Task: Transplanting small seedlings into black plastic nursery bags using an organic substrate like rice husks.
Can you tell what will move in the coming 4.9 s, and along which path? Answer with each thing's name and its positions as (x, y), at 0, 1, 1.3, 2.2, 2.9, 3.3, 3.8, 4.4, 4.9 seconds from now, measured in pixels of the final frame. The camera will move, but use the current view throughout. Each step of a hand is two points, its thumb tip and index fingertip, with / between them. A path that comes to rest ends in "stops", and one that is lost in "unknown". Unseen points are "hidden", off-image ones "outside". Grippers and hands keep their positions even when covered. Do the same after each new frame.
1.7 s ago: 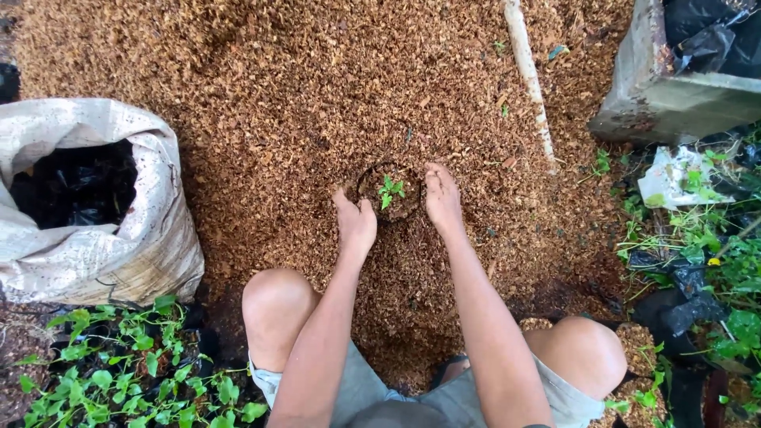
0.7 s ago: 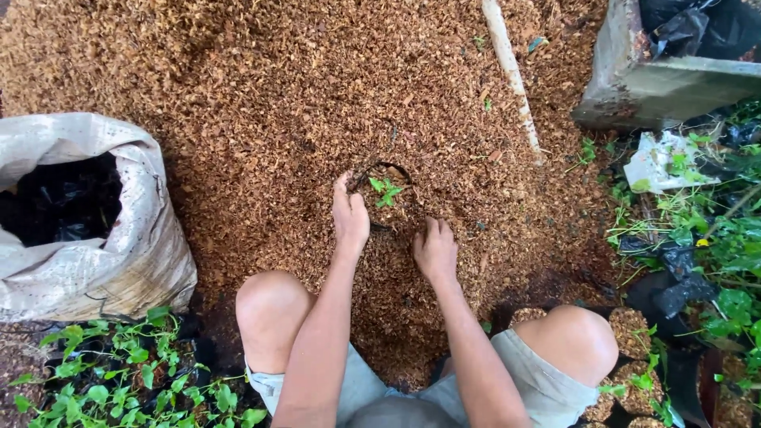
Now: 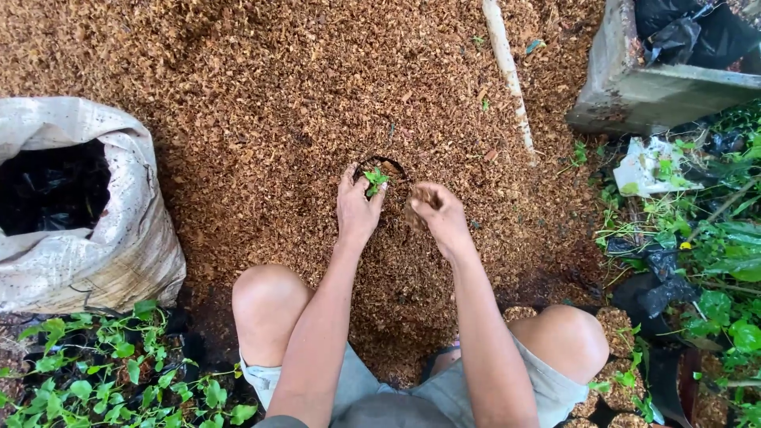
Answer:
left hand: (381, 192)/(375, 181) (391, 201)/(373, 183) (387, 207)/(370, 184) (363, 204)/(347, 182) (372, 202)/(357, 175) (363, 193)/(349, 178) (361, 194)/(339, 167) (390, 216)/(392, 209) (386, 215)/(390, 210)
right hand: (410, 202)/(414, 185) (402, 193)/(389, 177) (401, 197)/(394, 184) (413, 197)/(413, 205) (385, 222)/(375, 212) (384, 215)/(370, 201) (412, 199)/(416, 208) (419, 212)/(404, 209) (415, 219)/(405, 221)

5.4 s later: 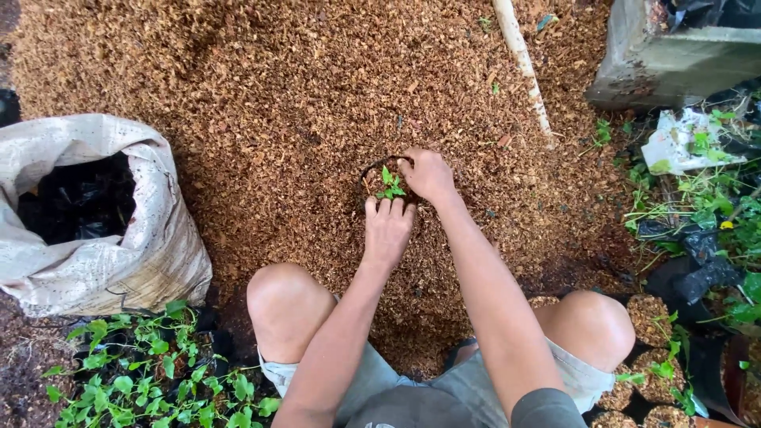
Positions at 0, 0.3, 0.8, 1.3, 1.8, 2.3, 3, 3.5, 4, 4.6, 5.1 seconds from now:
left hand: (405, 211)/(412, 206) (371, 194)/(378, 191) (375, 217)/(384, 208) (391, 206)/(389, 205) (396, 218)/(399, 204) (398, 217)/(403, 211) (367, 203)/(373, 197) (381, 208)/(384, 203) (372, 201)/(369, 193) (364, 187)/(362, 166) (360, 196)/(359, 172)
right hand: (404, 164)/(404, 160) (426, 174)/(420, 185) (420, 200)/(407, 192) (413, 206)/(407, 209) (425, 181)/(413, 180) (396, 164)/(402, 174) (414, 196)/(410, 204) (406, 207)/(398, 202) (399, 199)/(401, 195) (407, 191)/(409, 175) (423, 191)/(422, 192)

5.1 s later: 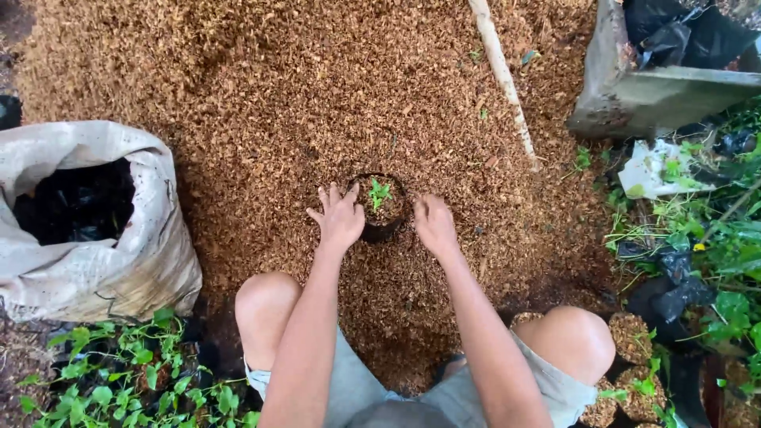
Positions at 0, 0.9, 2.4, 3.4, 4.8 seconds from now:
left hand: (358, 208)/(358, 187) (373, 200)/(364, 192) (347, 204)/(345, 216) (383, 212)/(374, 181) (383, 212)/(368, 190)
right hand: (418, 205)/(417, 207) (390, 202)/(391, 183) (431, 181)/(409, 183) (390, 268)/(405, 244) (394, 208)/(392, 182)

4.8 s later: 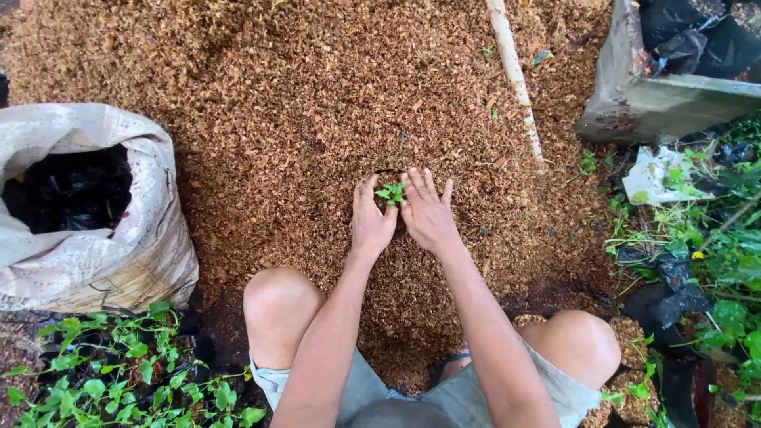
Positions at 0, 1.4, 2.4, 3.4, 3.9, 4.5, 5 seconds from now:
left hand: (394, 205)/(380, 181) (393, 205)/(392, 188) (399, 210)/(400, 196) (376, 203)/(377, 185) (376, 212)/(380, 203) (389, 226)/(394, 204) (402, 222)/(403, 215)
right hand: (406, 201)/(405, 175) (407, 268)/(412, 252) (418, 203)/(408, 185) (419, 218)/(417, 199) (422, 230)/(420, 215) stops

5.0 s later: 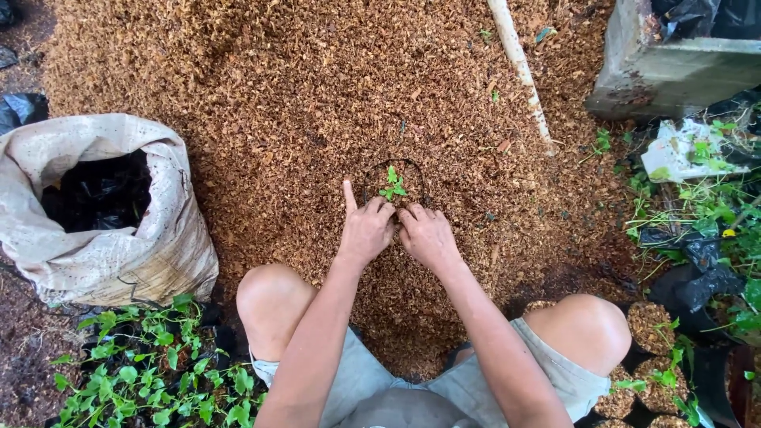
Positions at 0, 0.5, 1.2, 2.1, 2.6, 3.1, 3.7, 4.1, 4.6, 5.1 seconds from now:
left hand: (388, 216)/(388, 210) (368, 207)/(367, 187) (371, 208)/(368, 173) (369, 201)/(369, 154) (344, 199)/(337, 168) (338, 201)/(338, 179) (367, 210)/(354, 176) (374, 211)/(356, 170) (376, 211)/(365, 167) (373, 213)/(363, 167)
right hand: (406, 226)/(402, 213) (409, 211)/(408, 202) (420, 238)/(419, 231) (393, 203)/(394, 183) (381, 261)/(382, 249) (373, 248)/(367, 240) (397, 171)/(388, 152) (397, 175)/(390, 169) (387, 179)/(382, 167) (384, 209)/(386, 177)

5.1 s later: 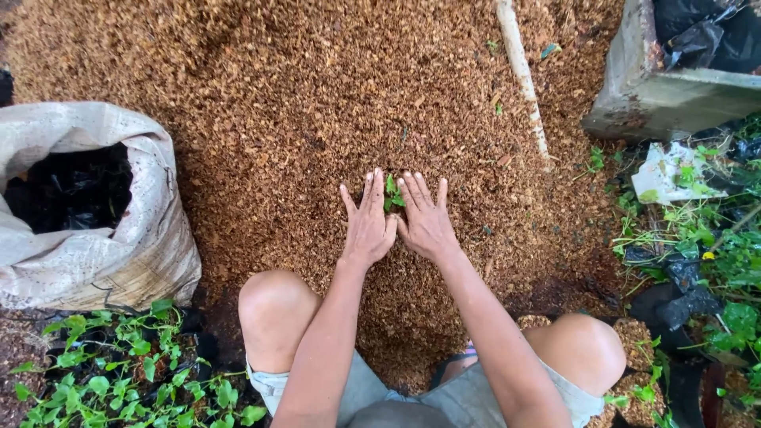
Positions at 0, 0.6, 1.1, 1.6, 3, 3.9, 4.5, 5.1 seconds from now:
left hand: (386, 219)/(379, 172) (388, 215)/(379, 173) (394, 220)/(394, 177) (387, 211)/(387, 177) (367, 190)/(356, 162) (393, 199)/(386, 170) (400, 202)/(390, 166) (382, 197)/(375, 163)
right hand: (396, 215)/(399, 182) (396, 226)/(402, 194) (378, 241)/(370, 212) (388, 241)/(384, 214) (405, 269)/(414, 246) (407, 190)/(397, 172) (403, 206)/(400, 180) (393, 211)/(396, 183)

